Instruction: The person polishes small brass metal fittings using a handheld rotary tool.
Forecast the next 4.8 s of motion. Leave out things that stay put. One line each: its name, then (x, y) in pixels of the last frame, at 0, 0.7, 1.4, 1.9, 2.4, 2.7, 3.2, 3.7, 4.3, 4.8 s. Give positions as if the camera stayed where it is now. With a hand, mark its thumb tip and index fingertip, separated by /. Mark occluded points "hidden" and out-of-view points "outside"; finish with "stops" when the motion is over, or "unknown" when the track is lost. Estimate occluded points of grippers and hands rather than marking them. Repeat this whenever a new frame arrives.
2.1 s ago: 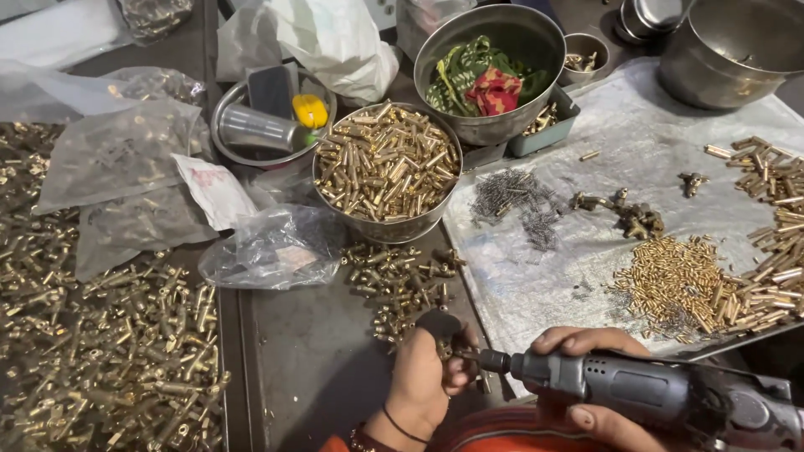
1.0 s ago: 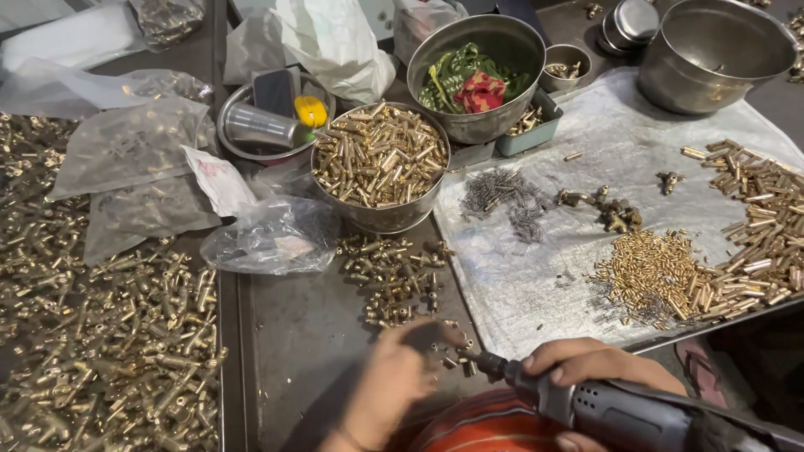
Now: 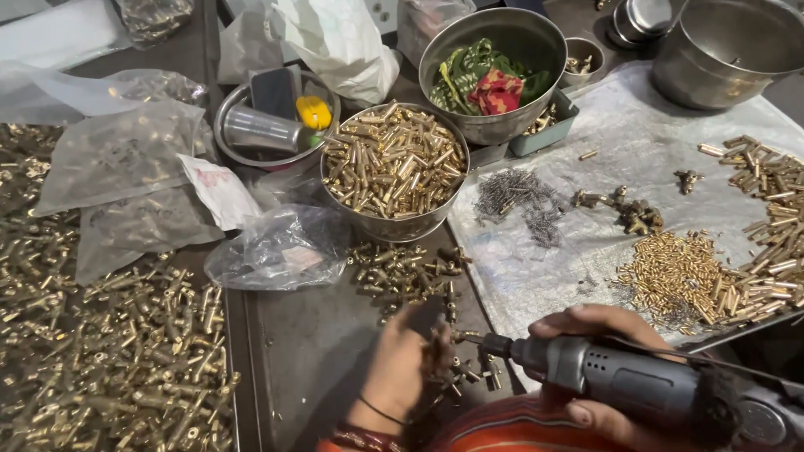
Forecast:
grey handheld rotary tool: (641, 383) (670, 426) (674, 401) (639, 402) (611, 386) (610, 376) (662, 394) (686, 424) (668, 364) (662, 382)
small brass fitting: (443, 336) (463, 356) (467, 366) hidden hidden hidden hidden hidden hidden hidden
small brass fitting: hidden hidden hidden hidden hidden (441, 320) (474, 339) (475, 354) (472, 352) hidden
left hand: (429, 325)/(437, 312) (452, 318)/(482, 339) (450, 325)/(476, 333) (330, 319)/(327, 278) (426, 299)/(441, 281) (435, 292)/(445, 295) (467, 310)/(491, 326) (466, 313)/(502, 330) (451, 313)/(480, 313) (404, 337)/(422, 319)
right hand: (573, 406)/(573, 319) (591, 448)/(589, 377) (610, 430)/(595, 364) (563, 414)/(562, 365) (539, 397)/(540, 350) (543, 389)/(542, 340) (609, 416)/(600, 341) (628, 448)/(624, 370) (636, 382)/(611, 322) (611, 408)/(598, 338)

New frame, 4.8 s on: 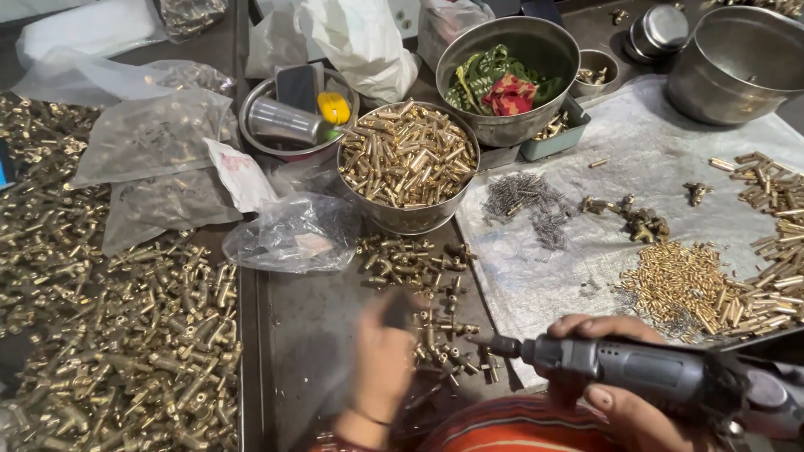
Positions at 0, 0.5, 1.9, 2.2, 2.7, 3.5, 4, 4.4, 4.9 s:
grey handheld rotary tool: (647, 373) (637, 402) (644, 388) (648, 359) (659, 384) (633, 389) (644, 385) (653, 399) (656, 403)
small brass fitting: hidden hidden hidden hidden hidden hidden (400, 315) (461, 352) (462, 352)
left hand: (403, 324)/(421, 308) (395, 358)/(418, 331) (446, 305)/(479, 334) (448, 311)/(474, 317) (451, 325)/(476, 325) (274, 342)/(256, 307) (403, 331)/(408, 311) (455, 325)/(464, 338) (455, 313)/(487, 343)
right hand: (597, 396)/(589, 330) (568, 418)/(561, 366) (592, 416)/(580, 355) (614, 382)/(590, 324) (598, 399)/(589, 344) (569, 409)/(563, 354) (581, 401)/(573, 348) (595, 417)/(591, 357) (601, 430)/(591, 364)

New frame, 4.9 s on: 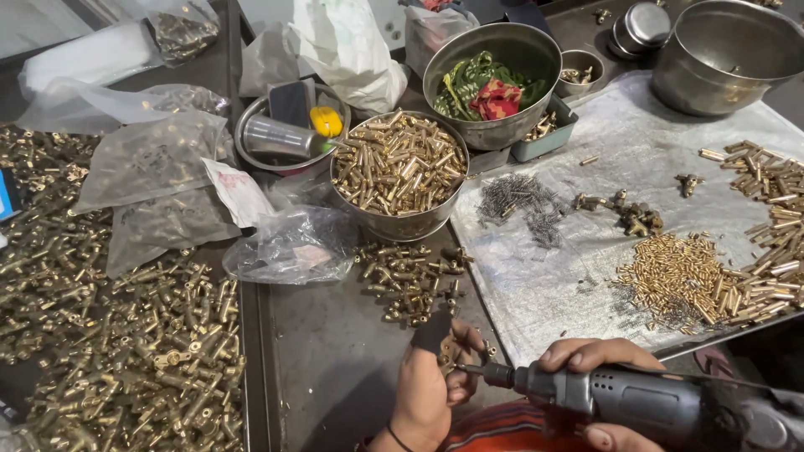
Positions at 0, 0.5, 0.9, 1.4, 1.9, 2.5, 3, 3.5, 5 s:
grey handheld rotary tool: (638, 401) (631, 365) (633, 371) (620, 386) (589, 395) (600, 371) (610, 376) (639, 387) (591, 432)
small brass fitting: hidden hidden hidden hidden hidden (383, 304) (458, 345) (461, 343) (462, 367)
left hand: (441, 321)/(474, 349) (443, 338)/(471, 337) (446, 337)/(472, 331) (293, 349)/(271, 330) (403, 323)/(407, 289) (367, 288)/(380, 280) (455, 322)/(474, 336) (454, 308)/(485, 335) (475, 337)/(494, 358)
right hand: (586, 430)/(574, 365) (611, 383)/(575, 334) (609, 396)/(572, 340) (563, 407)/(555, 357) (521, 419)/(518, 367) (536, 394)/(532, 348) (552, 397)/(546, 345) (594, 408)/(585, 345) outside/(550, 451)

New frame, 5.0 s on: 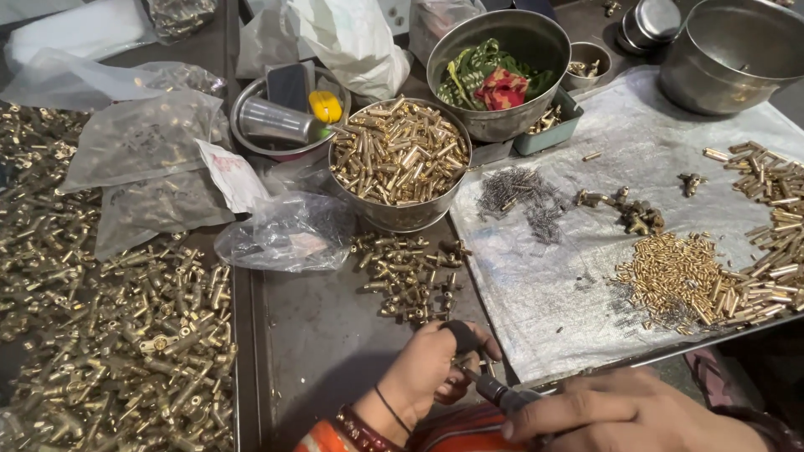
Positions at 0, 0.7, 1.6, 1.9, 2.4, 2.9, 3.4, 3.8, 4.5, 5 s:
grey handheld rotary tool: (590, 434) (606, 418) (610, 387) (628, 389) (657, 388) (660, 392) (632, 394) (611, 390) (621, 396) (642, 406)
small brass fitting: hidden hidden (383, 312) (456, 337) (461, 346) (469, 369) hidden hidden hidden hidden
small brass fitting: hidden hidden hidden (299, 352) (299, 352) (299, 352) (267, 345) (240, 339) hidden hidden
left hand: (473, 333)/(492, 354) (216, 325)/(200, 322) (379, 308)/(385, 285) (460, 310)/(479, 332) (456, 304)/(485, 322) (463, 336)/(489, 334) (314, 347)/(285, 337) (260, 362)/(238, 338) (371, 307)/(368, 279) (463, 323)/(487, 337)
right hand: outside (585, 415)/(558, 390) (548, 398)/(552, 347) (563, 401)/(567, 345) (606, 417)/(596, 349) (625, 425)/(597, 355) (579, 421)/(568, 360) (556, 414)/(546, 362) (559, 417)/(557, 359) (579, 431)/(576, 364)

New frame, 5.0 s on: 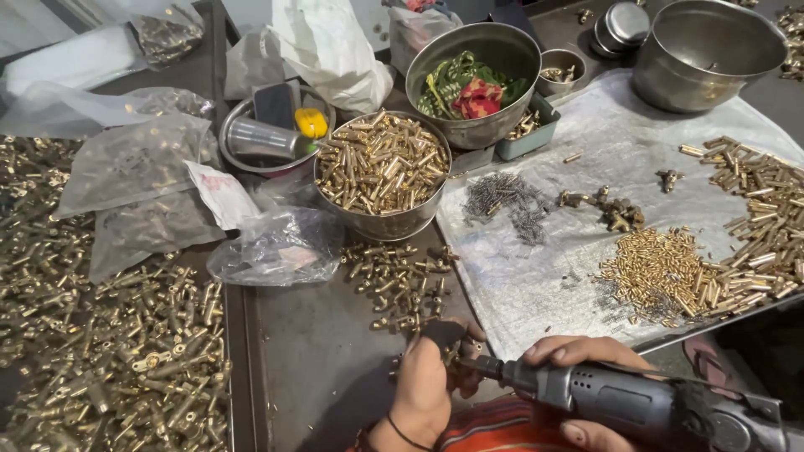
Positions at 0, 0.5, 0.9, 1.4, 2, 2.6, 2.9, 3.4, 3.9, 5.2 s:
grey handheld rotary tool: (622, 398) (649, 387) (640, 357) (636, 360) (626, 360) (611, 373) (612, 374) (620, 388) (616, 404) (618, 432)
small brass fitting: hidden hidden hidden hidden hidden hidden (382, 341) (442, 360) (431, 365) hidden
left hand: (450, 326)/(474, 339) (437, 314)/(477, 326) (436, 323)/(468, 314) (438, 331)/(465, 320) (250, 349)/(230, 333) (384, 348)/(394, 322) (380, 322)/(386, 317) (435, 330)/(459, 350) (428, 331)/(455, 344) (344, 352)/(344, 322)
right hand: (563, 426)/(558, 361) (604, 419)/(589, 348) (619, 378)/(585, 323) (615, 381)/(583, 325) (588, 383)/(569, 326) (564, 399)/(548, 343) (560, 403)/(548, 346) (572, 418)/(558, 354) (564, 435)/(553, 366) (586, 430)/(563, 400)

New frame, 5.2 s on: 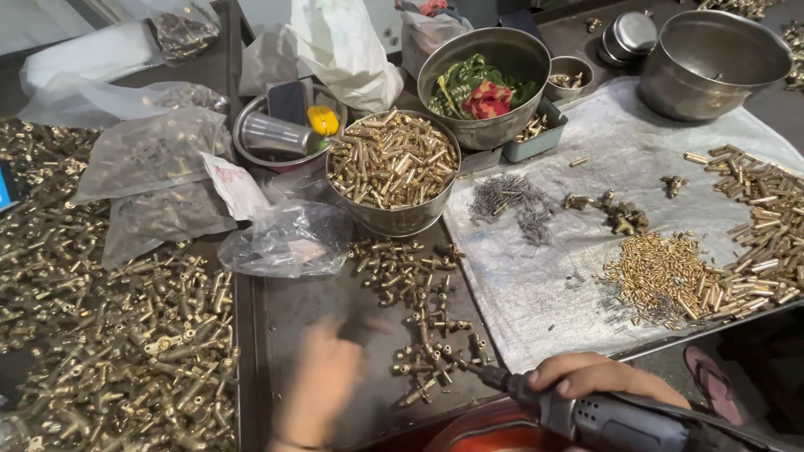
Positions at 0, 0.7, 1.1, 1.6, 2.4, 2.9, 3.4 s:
grey handheld rotary tool: (622, 427) (589, 422) (590, 415) (633, 431) outside (613, 449) (605, 433)
small brass fitting: hidden hidden (377, 310) (452, 364) (462, 373) (456, 377) hidden
left hand: (348, 345)/(349, 316) (393, 326)/(400, 295) (370, 318)/(375, 300) (448, 334)/(471, 351) (458, 338)/(483, 352) (451, 341)/(475, 353) (304, 328)/(292, 292)
right hand: (589, 425)/(567, 395) (553, 431)/(535, 388) (529, 431)/(531, 375) (568, 447)/(571, 384) outside/(572, 442) (589, 446)/(564, 426) (578, 427)/(550, 405)

